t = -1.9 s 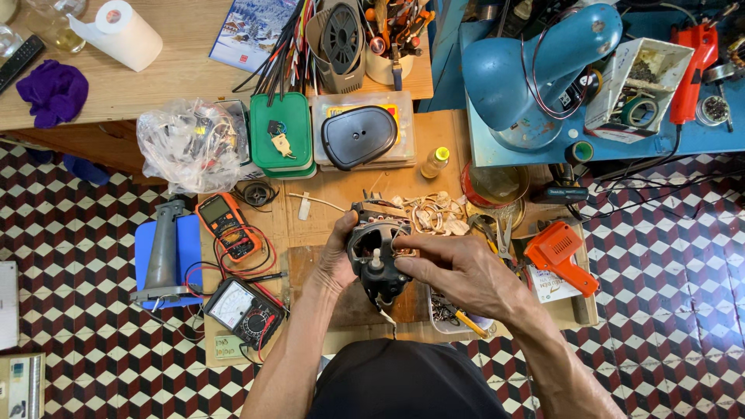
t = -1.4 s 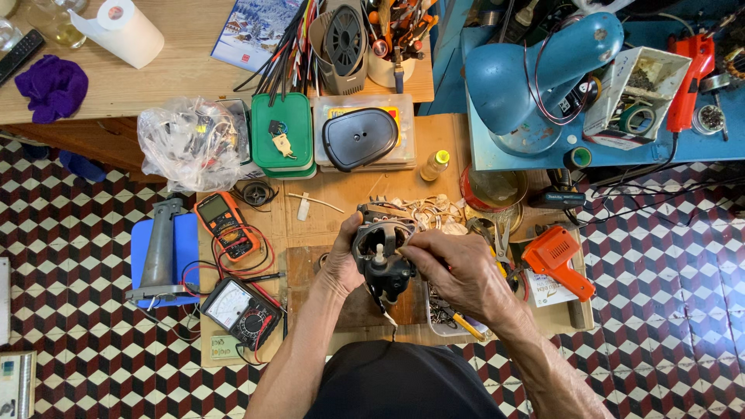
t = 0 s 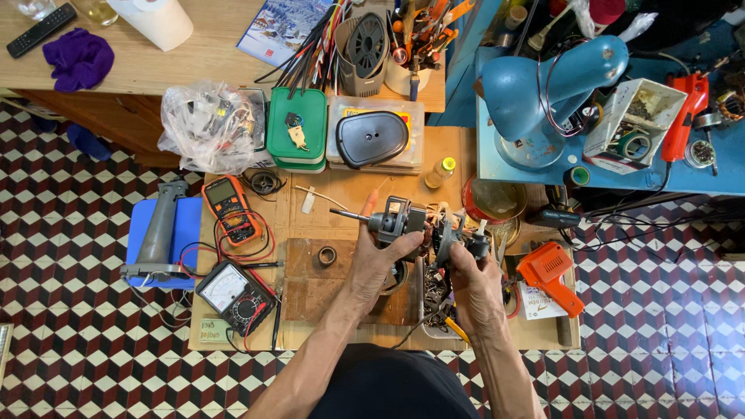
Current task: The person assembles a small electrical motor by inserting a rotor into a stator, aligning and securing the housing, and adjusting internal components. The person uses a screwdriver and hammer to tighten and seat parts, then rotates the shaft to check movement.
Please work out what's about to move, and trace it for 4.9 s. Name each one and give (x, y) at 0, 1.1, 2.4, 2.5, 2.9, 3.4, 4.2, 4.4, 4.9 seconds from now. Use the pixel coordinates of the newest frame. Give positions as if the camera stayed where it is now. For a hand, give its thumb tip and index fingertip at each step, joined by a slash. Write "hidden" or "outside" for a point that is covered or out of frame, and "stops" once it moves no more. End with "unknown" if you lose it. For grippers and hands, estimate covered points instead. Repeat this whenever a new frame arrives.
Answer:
small grey electric fan motor: (419, 227) (441, 257) (441, 269) (443, 271) (444, 271) (448, 271) (446, 273) (431, 269) (427, 268)
left hand: (414, 239)/(379, 196) (439, 297)/(426, 213) (436, 313)/(427, 222) (436, 313)/(428, 224) (438, 311)/(432, 225) (434, 306)/(434, 229) (430, 302)/(436, 225) (406, 281)/(428, 239) (387, 266)/(423, 234)
right hand: (458, 251)/(455, 239) (481, 284)/(470, 255) (504, 284)/(488, 262) (505, 287)/(481, 267) (499, 284)/(474, 271) (503, 265)/(478, 236) (508, 250)/(486, 222) (495, 247)/(471, 237) (503, 285)/(486, 281)

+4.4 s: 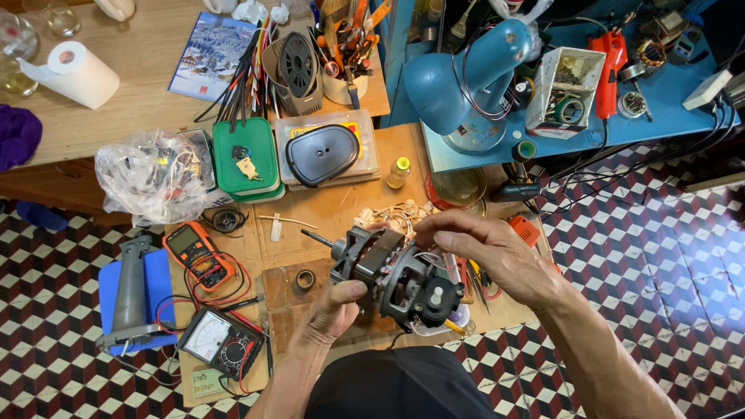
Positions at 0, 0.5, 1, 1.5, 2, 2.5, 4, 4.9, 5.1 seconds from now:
small grey electric fan motor: (390, 270) (383, 271) (387, 247) (385, 235) (360, 247) (354, 252) (358, 237) (349, 238) (349, 238)
left hand: (365, 288)/(385, 241) (345, 277)/(379, 237) (366, 266)/(377, 232) (361, 233)/(382, 225) (351, 252)/(356, 237) (341, 257)/(357, 241) (348, 248)/(360, 228) (338, 242)/(350, 239) (335, 247)/(347, 240)
right hand: (441, 236)/(420, 232) (454, 272)/(439, 271) (451, 293)/(483, 221) (403, 256)/(422, 208) (375, 261)/(398, 215) (363, 275)/(393, 221) (363, 265)/(392, 213) (355, 263)/(382, 212) (354, 264)/(381, 215)

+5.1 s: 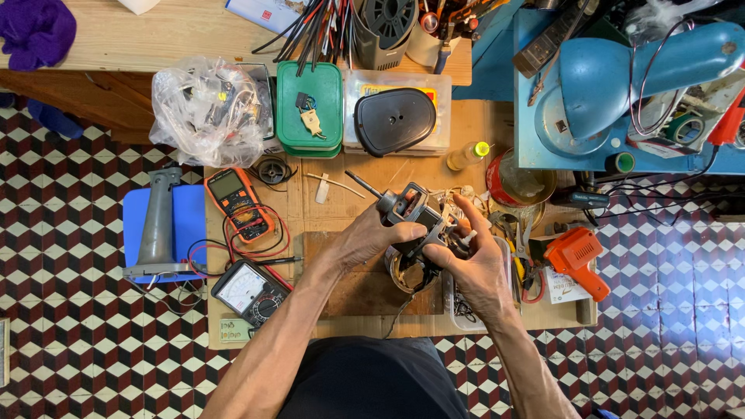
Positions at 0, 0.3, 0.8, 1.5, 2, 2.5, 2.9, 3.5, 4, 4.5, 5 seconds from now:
left hand: (417, 234)/(419, 221) (418, 236)/(420, 209) (419, 240)/(415, 193) (408, 229)/(410, 202) (412, 232)/(411, 195) (408, 225)/(414, 196) (408, 230)/(415, 194) (415, 233)/(414, 197) (397, 220)/(404, 204) (402, 216)/(404, 201) (421, 215)/(419, 209)
right hand: (428, 253)/(458, 199) (429, 252)/(459, 197) (435, 248)/(449, 198) (430, 252)/(455, 197) (427, 250)/(451, 197) (443, 250)/(451, 201) (434, 254)/(454, 199) (439, 241)/(458, 196) (424, 247)/(455, 190) (427, 245)/(458, 193) (440, 237)/(458, 196)

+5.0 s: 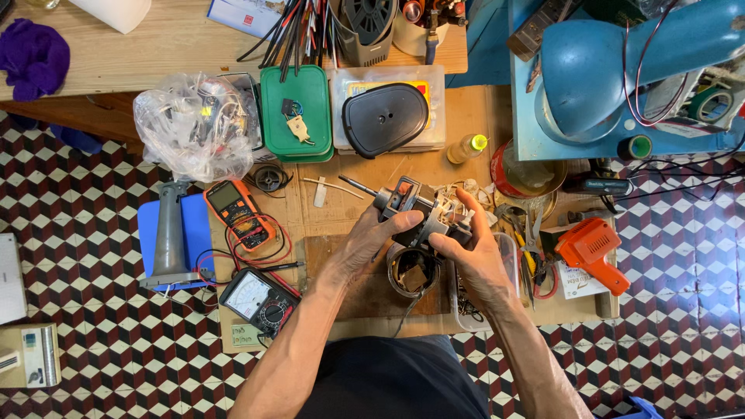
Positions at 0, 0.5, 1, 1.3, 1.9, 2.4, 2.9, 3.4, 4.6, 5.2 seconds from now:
small grey electric fan motor: (420, 215) (424, 214) (421, 211) (421, 209) (421, 211) (409, 204) (410, 196) (415, 183) (394, 203) (404, 213)
left hand: (412, 219)/(416, 208) (417, 222)/(421, 207) (416, 219)/(420, 211) (414, 218)/(419, 211) (415, 217)/(420, 207) (391, 198)/(403, 195) (382, 188)/(401, 181) (384, 176)/(410, 171) (354, 185)/(409, 168) (377, 223)/(408, 177)
right hand: (435, 240)/(458, 191) (445, 227)/(461, 193) (444, 227)/(460, 192) (440, 231)/(463, 189) (438, 239)/(459, 189) (463, 198)/(459, 176) (448, 222)/(458, 189) (456, 231)/(436, 228) (420, 243)/(441, 207) (403, 258)/(448, 207)

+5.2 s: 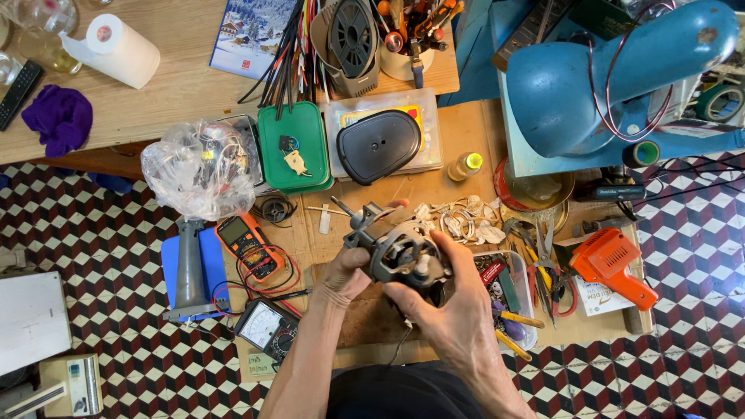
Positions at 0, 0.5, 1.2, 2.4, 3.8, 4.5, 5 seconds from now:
small grey electric fan motor: (396, 246) (417, 235) (417, 239) (397, 252) (393, 254) (376, 259) (361, 277)
left hand: (365, 259)/(402, 206) (405, 249)/(410, 204) (409, 252)/(410, 207) (376, 240)/(393, 222) (378, 250)/(391, 226) (351, 245)/(326, 215) (372, 314)/(340, 238)
right hand: (395, 293)/(441, 236) (428, 267)/(446, 231) (430, 268)/(448, 224) (417, 276)/(427, 234) (413, 276)/(416, 263) (372, 287)/(426, 228) (349, 305)/(410, 247)

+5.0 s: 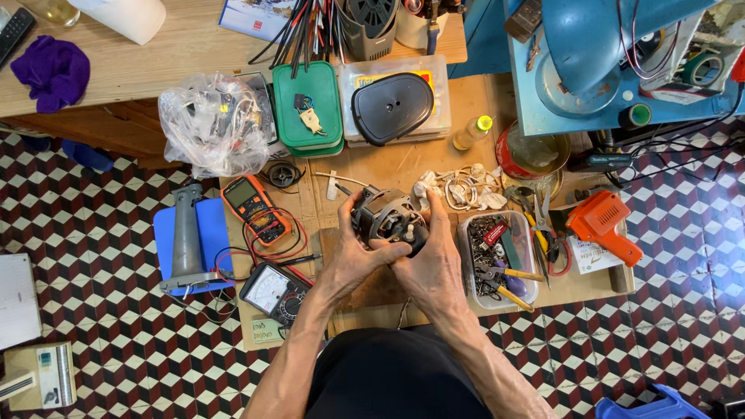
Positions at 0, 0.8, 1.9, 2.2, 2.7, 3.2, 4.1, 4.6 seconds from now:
small grey electric fan motor: (388, 221) (354, 219) (292, 251) (307, 259) (364, 244) (486, 239) (566, 237) (541, 230)
hammer with wooden handle: (612, 236) (612, 236) (612, 236) (612, 236) (612, 236) (612, 236) (613, 207) (658, 269)
left hand: (402, 251)/(361, 192) (346, 248)/(339, 198) (254, 272)/(329, 235) (263, 278)/(345, 249) (323, 226)/(408, 232) (444, 218)/(500, 228) (556, 220)/(548, 229) (526, 226)/(523, 225)
right hand: (378, 246)/(436, 190) (359, 261)/(399, 198) (421, 252)/(392, 249) (413, 246)/(398, 251) (472, 246)/(455, 252) (570, 259)/(546, 256) (661, 250)/(668, 237) (710, 279)/(699, 255)

